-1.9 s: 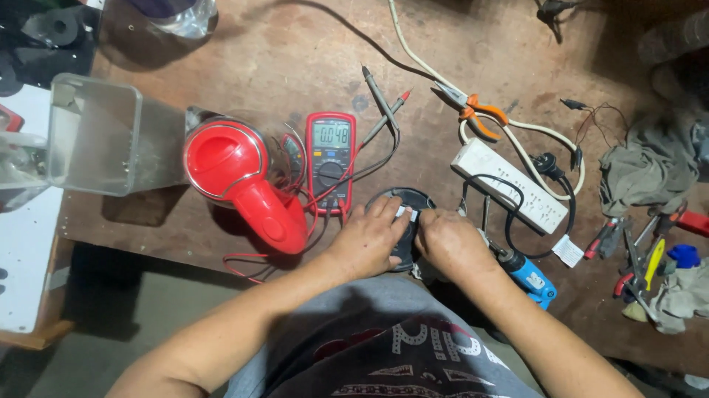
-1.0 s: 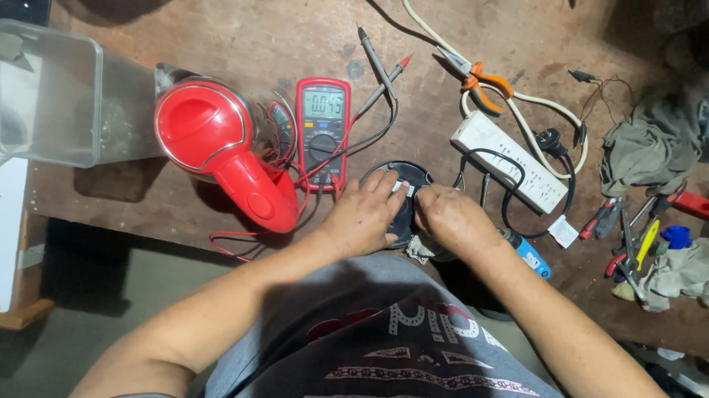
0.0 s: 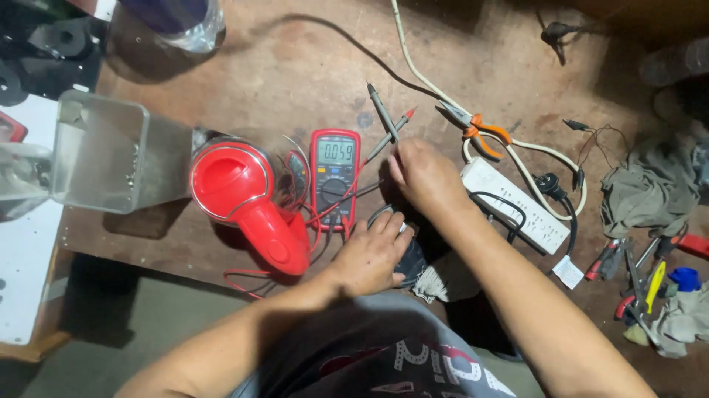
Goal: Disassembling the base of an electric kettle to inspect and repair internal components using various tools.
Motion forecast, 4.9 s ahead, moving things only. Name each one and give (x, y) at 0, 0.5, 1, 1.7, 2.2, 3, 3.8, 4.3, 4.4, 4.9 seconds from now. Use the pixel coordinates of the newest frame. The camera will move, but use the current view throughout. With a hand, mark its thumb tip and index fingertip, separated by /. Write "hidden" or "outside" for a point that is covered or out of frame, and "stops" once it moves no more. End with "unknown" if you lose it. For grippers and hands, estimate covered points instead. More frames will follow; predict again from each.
triangular black plastic cover: (405, 250) (404, 249) (407, 247) (406, 250) (407, 254) (404, 253) (400, 253) (424, 249) (432, 242) (460, 251)
left hand: (401, 278)/(409, 229) (395, 276)/(410, 227) (400, 277)/(409, 221) (389, 261)/(396, 229) (385, 250)/(390, 237) (383, 247)/(390, 234) (382, 242)/(384, 234) (380, 245)/(383, 234) (380, 245)/(383, 232) (369, 265)/(362, 233)
right hand: (387, 158)/(403, 159) (377, 94)/(376, 84) (408, 264)/(417, 227) (393, 285)/(420, 224) (389, 284)/(414, 230) (385, 278)/(409, 232) (386, 280)/(405, 235) (417, 278)/(431, 225) (432, 268)/(439, 222) (498, 253)/(460, 237)

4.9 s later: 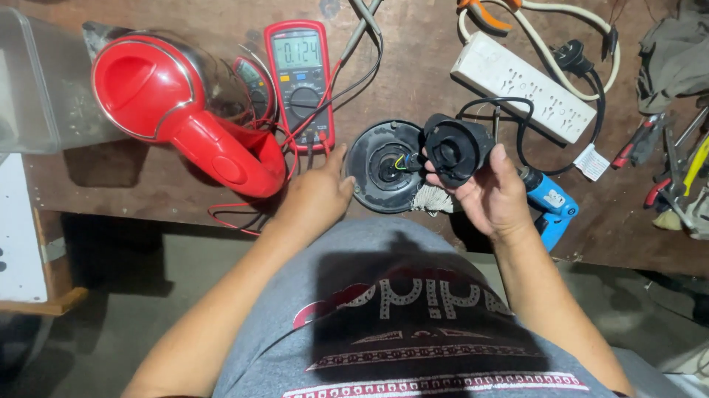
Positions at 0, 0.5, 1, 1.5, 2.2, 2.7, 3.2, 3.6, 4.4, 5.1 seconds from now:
triangular black plastic cover: (454, 149) (414, 104) stops
small round black wired connector: (391, 167) (391, 167) (398, 174) (412, 185) (415, 195) (418, 199) (422, 201) (418, 187) (409, 179) (410, 180)
left hand: (353, 181)/(343, 148) (379, 183)/(372, 164) (402, 189)/(385, 194) (414, 203)/(395, 170) (419, 209)/(414, 182) (421, 213)/(416, 186) (423, 217)/(419, 187) (423, 199)/(417, 184) (398, 171)/(420, 193) (397, 171)/(421, 193)
right hand: (497, 142)/(452, 132) (396, 134)/(423, 89) (427, 181)/(423, 163) (432, 182)/(423, 176) (432, 189)/(423, 180) (434, 193)/(424, 182) (438, 193)/(425, 180) (437, 182)/(426, 176) (419, 158)/(421, 180) (423, 157)/(419, 176)

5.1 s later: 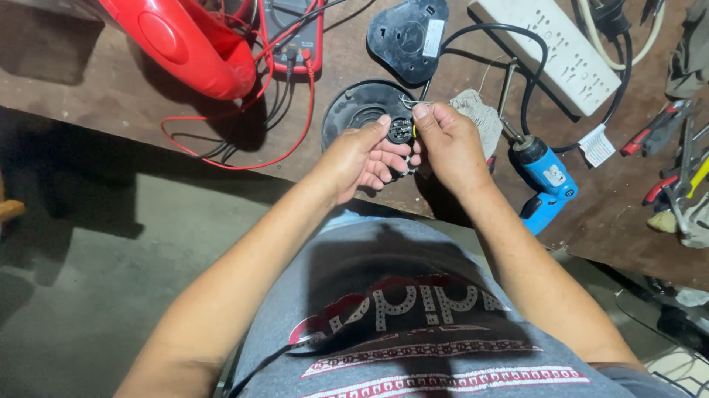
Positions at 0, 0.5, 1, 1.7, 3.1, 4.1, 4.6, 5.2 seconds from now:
small round black wired connector: (400, 130) (402, 134) (402, 134) (392, 135) (364, 134) (373, 134) (394, 132) (403, 131)
black and orange screwdriver: hidden hidden hidden outside outside outside (519, 169) (484, 134)
left hand: (387, 116)/(410, 149) (392, 122)/(410, 152) (393, 124)/(403, 121) (384, 127)/(400, 117) (358, 118)/(370, 122) (366, 122)/(380, 123) (386, 113)/(403, 118) (399, 112)/(411, 120)
right hand: (419, 105)/(411, 127) (418, 108)/(410, 131) (414, 109)/(408, 128) (448, 146)/(446, 128) outside outside (461, 207)/(474, 190) (422, 120)/(439, 123)

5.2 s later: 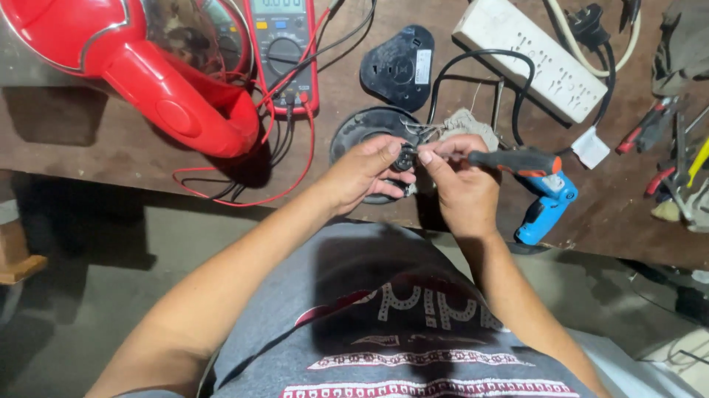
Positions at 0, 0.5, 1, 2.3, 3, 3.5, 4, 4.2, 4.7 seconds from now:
black and orange screwdriver: (482, 159) (466, 164) (443, 164) (456, 172) (472, 168) (464, 168) (473, 161) stops
right hand: (421, 151)/(438, 152) (419, 152)/(431, 155) (413, 158)/(421, 159) (413, 161)/(426, 164) (420, 159)/(434, 161) (417, 159)/(430, 161) stops

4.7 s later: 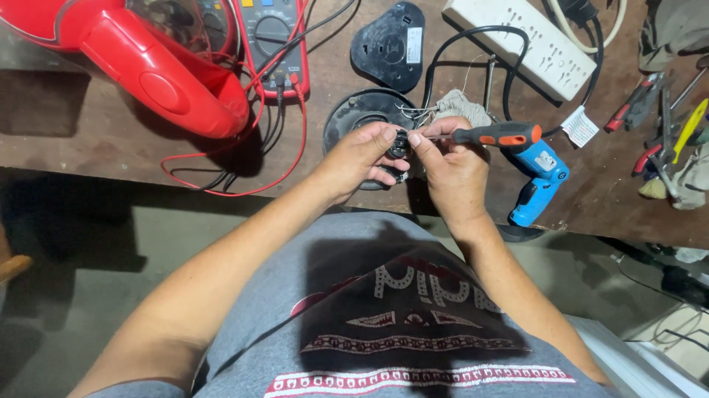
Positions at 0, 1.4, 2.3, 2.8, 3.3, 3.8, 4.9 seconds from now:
black and orange screwdriver: (463, 136) (448, 142) (461, 163) (449, 163) (461, 162) (471, 164) (533, 131)
left hand: (394, 127)/(407, 131) (399, 134)/(406, 137) (391, 131)/(404, 132) (397, 138)/(405, 138) (398, 137)/(405, 137) (393, 133)/(406, 133) (396, 142)/(404, 137)
right hand: (411, 134)/(424, 136) (407, 145)/(415, 143) (413, 156)/(420, 152) (408, 157)/(411, 154) (414, 159)/(418, 157) (421, 156)/(426, 154) (480, 135)/(475, 136)

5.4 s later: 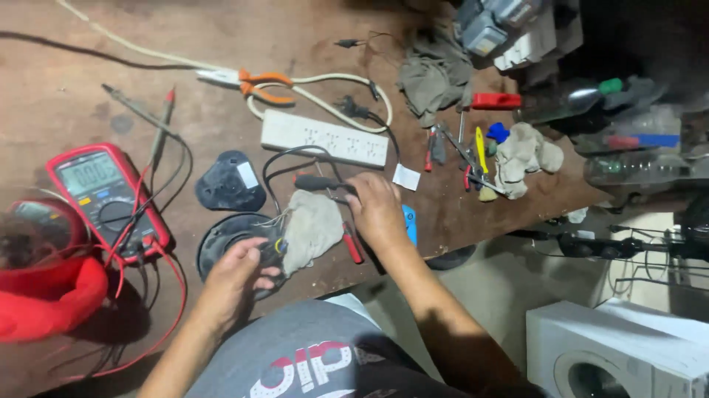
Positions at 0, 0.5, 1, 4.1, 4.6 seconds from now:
left hand: (256, 252)/(266, 241) (255, 250)/(259, 242) (259, 250)/(259, 244) outside (19, 387)/(20, 364)
right hand: (348, 198)/(346, 181) (448, 189)/(451, 182) (433, 179)/(437, 160) unknown

